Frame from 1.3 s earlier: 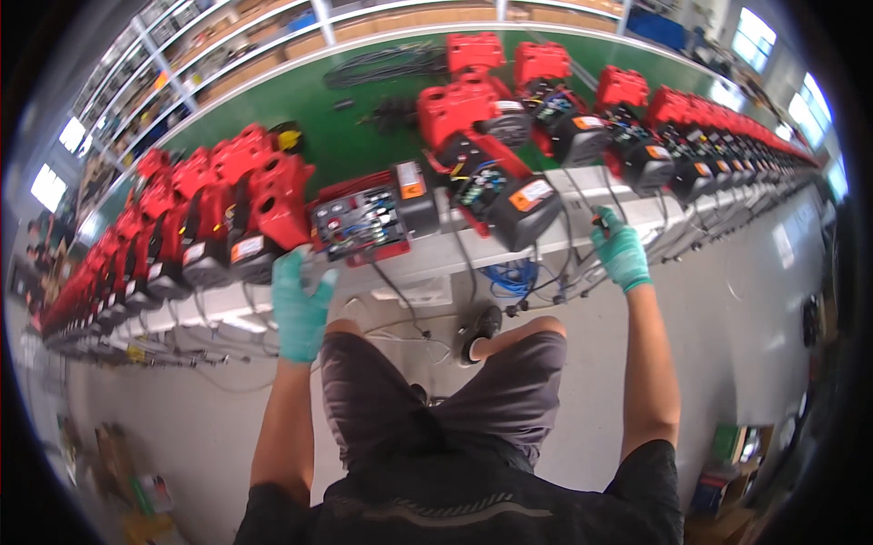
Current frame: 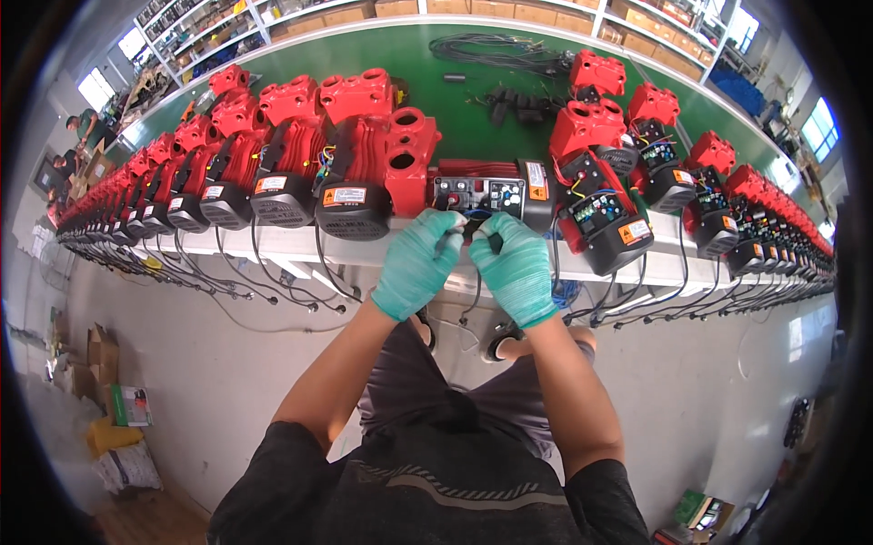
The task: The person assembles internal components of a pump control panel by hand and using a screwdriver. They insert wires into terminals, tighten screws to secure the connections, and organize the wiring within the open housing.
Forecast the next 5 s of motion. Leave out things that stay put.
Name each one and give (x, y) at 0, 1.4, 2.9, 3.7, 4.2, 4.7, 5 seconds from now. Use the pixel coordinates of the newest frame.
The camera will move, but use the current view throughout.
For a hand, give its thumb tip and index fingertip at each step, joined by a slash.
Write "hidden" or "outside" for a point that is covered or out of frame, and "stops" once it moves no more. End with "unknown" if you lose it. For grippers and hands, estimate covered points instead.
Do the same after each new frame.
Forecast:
black capacitor with wire leads: hidden (504, 106) (490, 348) (506, 299) (500, 321) (443, 331) (442, 343)
left hand: (454, 237)/(458, 219) (480, 250)/(481, 233) (487, 303)/(492, 291) (473, 307)/(471, 292) (474, 323)/(472, 319) (463, 328)/(459, 322) (461, 342)/(460, 332)
right hand: (480, 235)/(483, 235) (501, 129)/(506, 127) (500, 329)/(475, 340) (482, 299)/(486, 279) (490, 314)/(488, 312) (483, 341)/(490, 304) (493, 330)/(496, 321)

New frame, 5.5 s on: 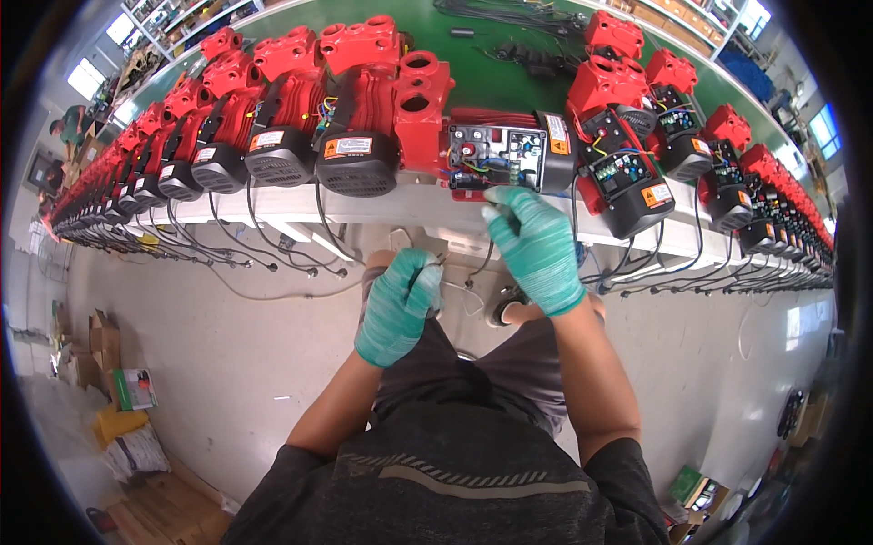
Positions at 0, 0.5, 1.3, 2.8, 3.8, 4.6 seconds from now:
blue and yellow-green pump wires: (476, 170) (477, 156) (493, 167) (494, 169) (495, 171) (500, 174)
left hand: (436, 270)/(437, 271) (427, 262)/(428, 262) (471, 186)/(473, 173) (478, 189)/(484, 177) stops
right hand: (493, 213)/(499, 193) (457, 181)/(471, 173) (504, 200)/(497, 185) (501, 186)/(495, 195) (508, 189)/(502, 193) (516, 193)/(509, 185)

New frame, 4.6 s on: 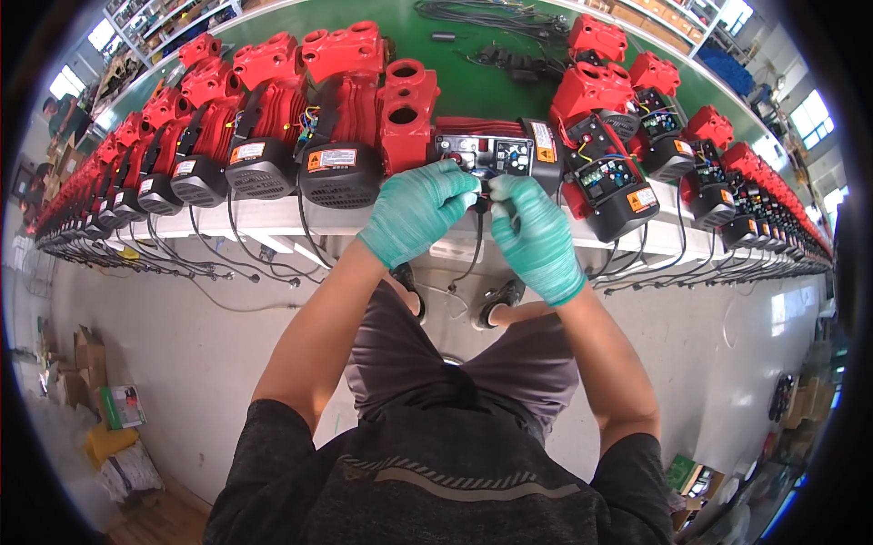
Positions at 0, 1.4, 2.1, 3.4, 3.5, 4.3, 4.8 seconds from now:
orange and dark green screwdriver: hidden hidden hidden (638, 161) (708, 217) (602, 277) (577, 279)
blue and yellow-green pump wires: (483, 183) (484, 177) (483, 174) (451, 171) hidden hidden hidden
left hand: (466, 196)/(471, 182) (469, 194)/(474, 180) (474, 187)/(472, 179) (449, 186)/(445, 176) (473, 185)/(471, 175) (481, 187)/(482, 172) (483, 189)/(483, 172)
right hand: (500, 202)/(493, 194) (492, 195)/(498, 190) (492, 182)/(496, 185) (639, 172)/(649, 167) (711, 224)/(719, 219) (621, 302)/(665, 301) (574, 309)/(622, 295)

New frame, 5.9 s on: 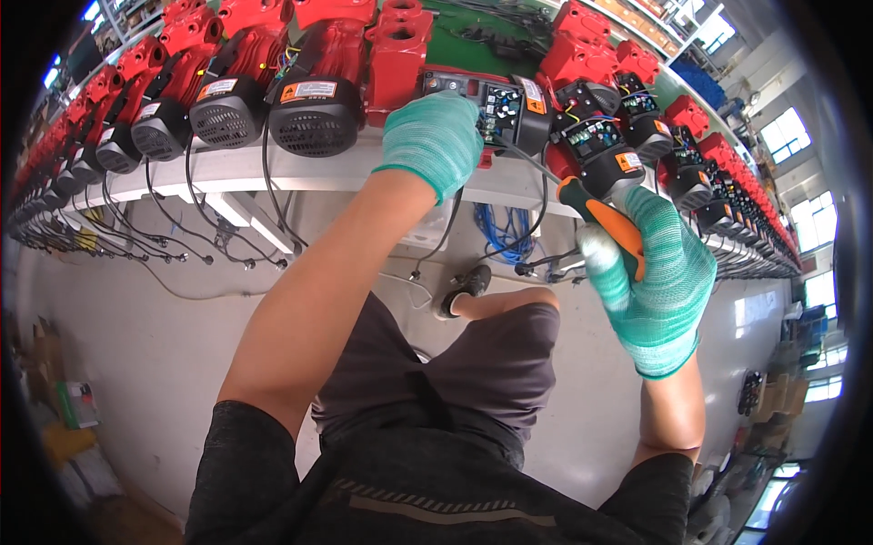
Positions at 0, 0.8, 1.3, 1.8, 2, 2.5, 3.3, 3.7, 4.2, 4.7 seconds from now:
orange and dark green screwdriver: (581, 200) (594, 206) (587, 209) (597, 206) (599, 208) (586, 203) (584, 206) (583, 195) (707, 235) (649, 206)
left hand: (464, 131)/(460, 127) (461, 130)/(455, 130) (459, 132)/(451, 130) (462, 134)/(456, 125) (462, 134)/(457, 125) (460, 139)/(454, 129) (471, 146)/(470, 141) (470, 141)/(468, 137) (470, 151)/(471, 143) (475, 147)/(470, 138)
right hand: (593, 235)/(615, 198) (566, 257)/(602, 201) (581, 269)/(590, 202) (585, 271)/(594, 204) (567, 271)/(605, 214) (557, 271)/(596, 214) (594, 277)/(582, 229) (602, 259)/(582, 235) (705, 258)/(713, 243) (644, 211)/(652, 204)

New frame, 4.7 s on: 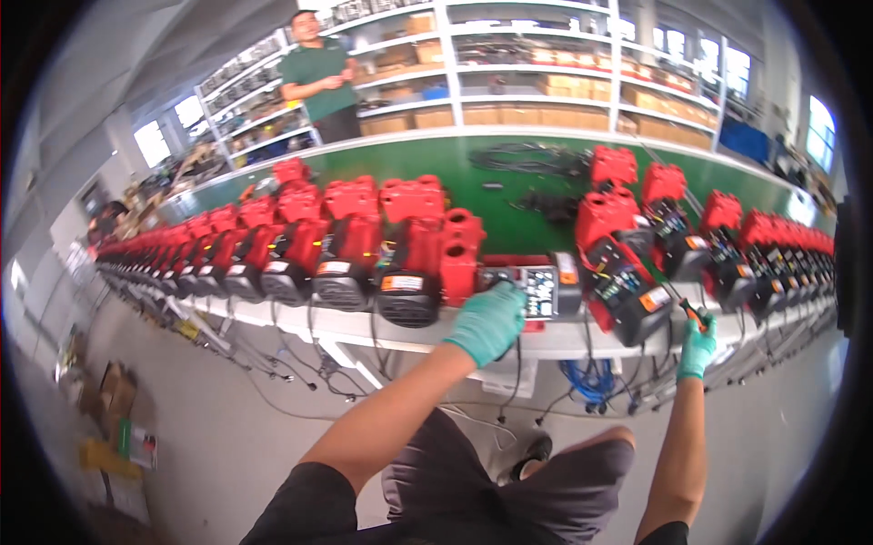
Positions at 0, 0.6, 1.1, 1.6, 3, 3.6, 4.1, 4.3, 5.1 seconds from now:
orange and dark green screwdriver: (690, 312) (660, 312) (660, 312) (660, 312) (660, 312) (660, 312) (660, 312) (660, 312) (670, 303)
black capacitor with wire leads: hidden (478, 342) (485, 347) (488, 344) (496, 344) (488, 336) hidden hidden hidden
left hand: (519, 313)/(515, 305) (494, 305)/(491, 296) (498, 311)/(500, 300) (498, 306)/(501, 297) (503, 313)/(504, 302) (497, 311)/(497, 299) (503, 307)/(502, 299) stops
right hand: (690, 317)/(696, 307) (622, 322)/(625, 304) (523, 316)/(521, 300) (524, 300)/(520, 309) (521, 310)/(523, 305) (514, 306)/(516, 305) (522, 304)/(525, 301) (569, 298)/(570, 291) (676, 307)/(687, 293)

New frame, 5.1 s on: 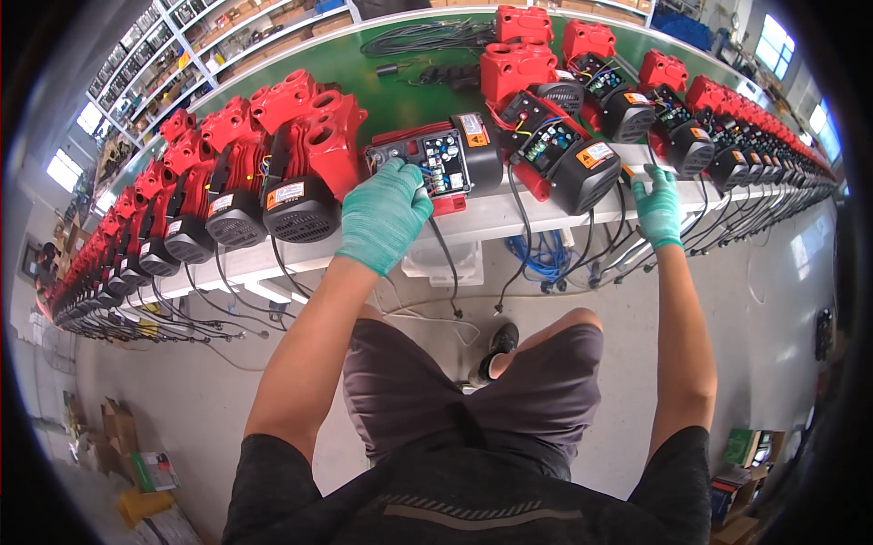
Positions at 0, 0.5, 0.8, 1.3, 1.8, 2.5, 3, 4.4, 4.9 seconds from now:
right hand: (637, 180)/(648, 166) (624, 186)/(638, 175) (618, 184)/(630, 180) (625, 185)/(631, 183) (626, 184)/(631, 181) (629, 178)/(636, 171) stops

